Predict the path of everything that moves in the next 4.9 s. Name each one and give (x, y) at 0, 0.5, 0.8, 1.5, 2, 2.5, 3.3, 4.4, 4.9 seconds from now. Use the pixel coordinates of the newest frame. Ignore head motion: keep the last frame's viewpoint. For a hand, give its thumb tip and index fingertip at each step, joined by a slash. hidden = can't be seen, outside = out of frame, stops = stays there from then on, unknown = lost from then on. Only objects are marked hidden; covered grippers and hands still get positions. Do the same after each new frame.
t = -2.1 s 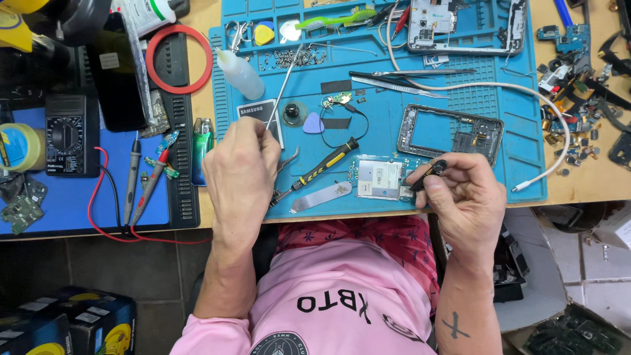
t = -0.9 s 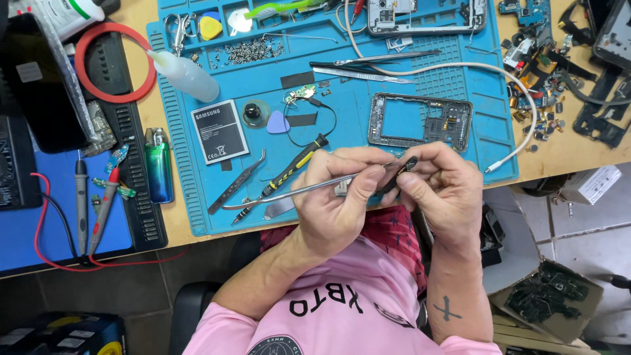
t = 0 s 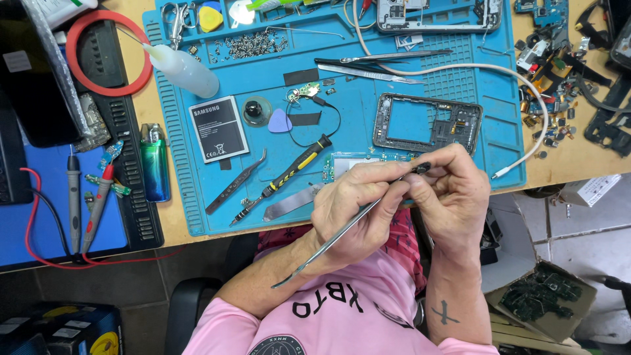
metal spudger pry tool: (340, 233) (368, 254) (337, 218) (323, 178) (326, 175) (361, 245) (330, 203) (325, 182) (327, 191)
left hand: (410, 179)/(393, 191) (418, 192)/(403, 205) (407, 178)/(390, 195) (401, 169)/(386, 181) (399, 167)/(388, 179) (420, 190)/(402, 202) (404, 171)/(383, 183) (400, 170)/(382, 176) (404, 168)/(386, 183)
right hand: (414, 176)/(419, 166) (414, 173)/(421, 167) (411, 175)/(418, 172) (405, 177)/(415, 179) (410, 177)/(420, 179) (416, 175)/(425, 172) (417, 167)/(432, 154) (415, 170)/(428, 162) (407, 172)/(426, 160)

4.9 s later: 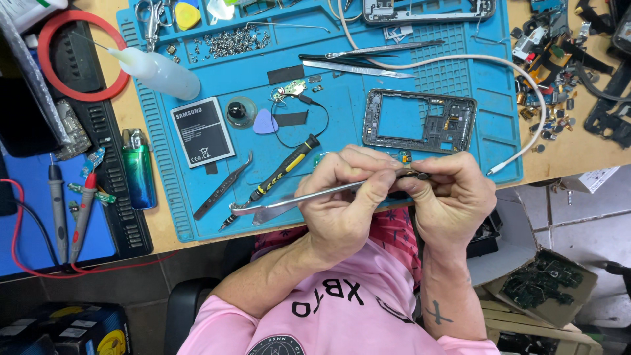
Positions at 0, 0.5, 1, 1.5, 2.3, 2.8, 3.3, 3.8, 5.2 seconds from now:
metal spudger pry tool: (314, 195) (314, 182) (317, 167) (307, 201) (310, 190) (310, 189) (298, 182) (261, 197) (275, 202)
small black plastic phone part: (406, 174) (408, 179) (410, 176) (398, 173) (395, 166) (397, 167) (387, 169) (461, 158) (585, 140)
left hand: (393, 171)/(374, 186) (393, 174)/(377, 181) (391, 168)/(378, 175) (390, 186)/(369, 189) (378, 169)/(368, 180) (381, 168)/(369, 178) (371, 172)/(357, 178) (305, 181)/(301, 187) (340, 185)/(328, 189)
right hand: (399, 171)/(419, 158) (403, 179)/(420, 171) (395, 172)/(410, 159) (415, 163)/(411, 155) (516, 144)/(521, 139) (561, 145)/(581, 128) (482, 182)/(491, 163) (467, 159)/(466, 153) (565, 161)/(593, 159)

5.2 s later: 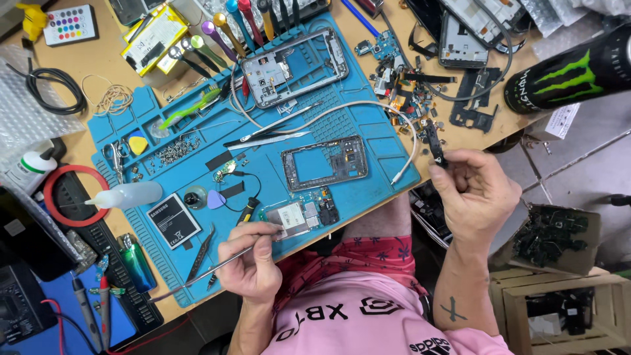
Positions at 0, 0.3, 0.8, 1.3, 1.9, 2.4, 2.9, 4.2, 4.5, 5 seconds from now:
metal spudger pry tool: (217, 266) (222, 265) (218, 263) (219, 262) (218, 256) (224, 255) (208, 258) (226, 243) (228, 231) (258, 207)
small black plastic phone part: (435, 145) (422, 176) (453, 154) (438, 98) (466, 132) (498, 148) (467, 112) stops
phone motherboard with metal shield: (302, 214) (302, 214) (302, 214) (302, 214) (302, 214) (302, 214) (302, 214) (291, 212) (322, 197) (298, 227)
left hand: (263, 238)/(258, 243) (269, 243)/(265, 246) (268, 244)/(265, 247) (267, 242)/(264, 245) (267, 239)/(262, 242) (268, 239)/(265, 242) (261, 240)/(260, 244) (216, 256)/(219, 254) (218, 257)/(220, 247) (293, 269)/(270, 225)
right hand: (432, 162)/(450, 155) (429, 183)/(439, 181) (470, 165)/(462, 166) (450, 105)/(451, 113) (483, 136)/(481, 141) (486, 134)/(485, 137) (462, 144)/(461, 150) (282, 227)/(283, 195) (314, 205)/(321, 178) (302, 228)/(304, 189)

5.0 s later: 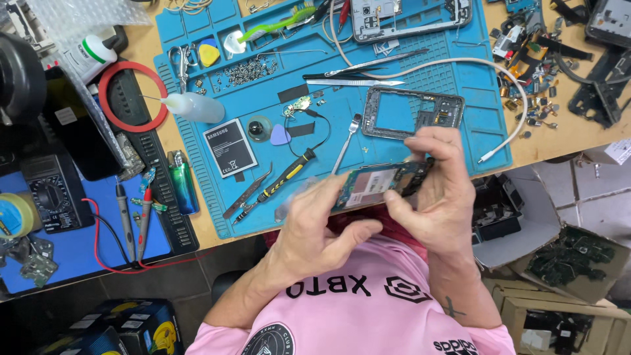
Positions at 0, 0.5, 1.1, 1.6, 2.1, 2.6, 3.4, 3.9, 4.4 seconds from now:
phone motherboard with metal shield: (383, 184) (374, 188) (379, 201) (374, 184) (374, 169) (378, 179) (357, 186) (349, 181) (344, 177)
left hand: (381, 227)/(360, 174) (362, 205)/(363, 191) (362, 218)/(365, 211) (334, 190)/(355, 190) (363, 182)/(365, 172) (368, 200)/(379, 195) (358, 207)/(365, 206) (350, 197)/(351, 201) (346, 189)/(347, 198)
right hand: (388, 186)/(409, 143) (377, 184)/(393, 125) (377, 193)/(418, 118) (411, 179)/(391, 133) (387, 158)/(399, 145) (387, 168)/(402, 164) (381, 226)/(402, 195) (380, 208)/(393, 189) (379, 192)/(389, 181)

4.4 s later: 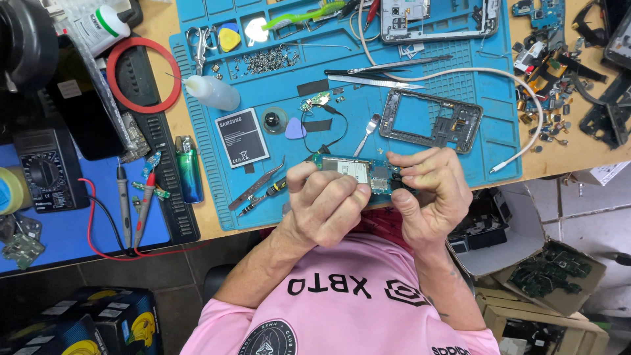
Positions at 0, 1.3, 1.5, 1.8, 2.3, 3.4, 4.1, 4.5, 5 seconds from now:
phone motherboard with metal shield: (359, 176) (397, 176) stops
black and yellow screwdriver: (281, 183) (281, 183) (295, 170) (275, 176) (259, 167) (280, 202) (367, 179) (369, 178) (397, 175)
left hand: (363, 188)/(361, 197) (330, 201)/(312, 202) (302, 180)/(289, 168) (291, 175)/(281, 165) (292, 163)/(273, 171) (291, 208)/(299, 204) (416, 166)/(393, 175) (418, 162)/(397, 171) (439, 168)/(425, 157)
right hand: (395, 193)/(402, 183) (425, 183)/(422, 166) (415, 191)/(424, 159) (423, 187)/(428, 163) (421, 190)/(433, 167) (440, 140)/(439, 144) (439, 152)/(437, 157) (440, 152)/(437, 156) (443, 157)/(441, 156)

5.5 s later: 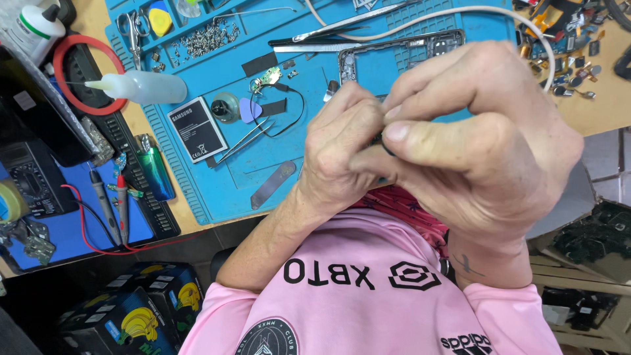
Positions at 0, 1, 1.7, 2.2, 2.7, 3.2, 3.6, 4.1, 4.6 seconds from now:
black and yellow screwdriver: (385, 141) hidden (301, 102) (299, 103) (315, 139) (334, 141) (349, 177) hidden hidden
left hand: (393, 146)/(376, 140) (361, 129)/(386, 117) (316, 116)/(316, 93) (327, 115)/(306, 100) (342, 157)/(334, 140) (362, 158)/(351, 142) (393, 188)/(375, 169) (392, 239)/(393, 216) (386, 207)/(401, 207)
right hand: (353, 145)/(396, 132) (381, 152)/(337, 139) (391, 139)/(403, 120) (401, 125)/(405, 120) (432, 116)/(439, 120) (425, 126)/(432, 127) (434, 180)/(434, 174) (368, 249)/(406, 267) (381, 234)/(370, 255)

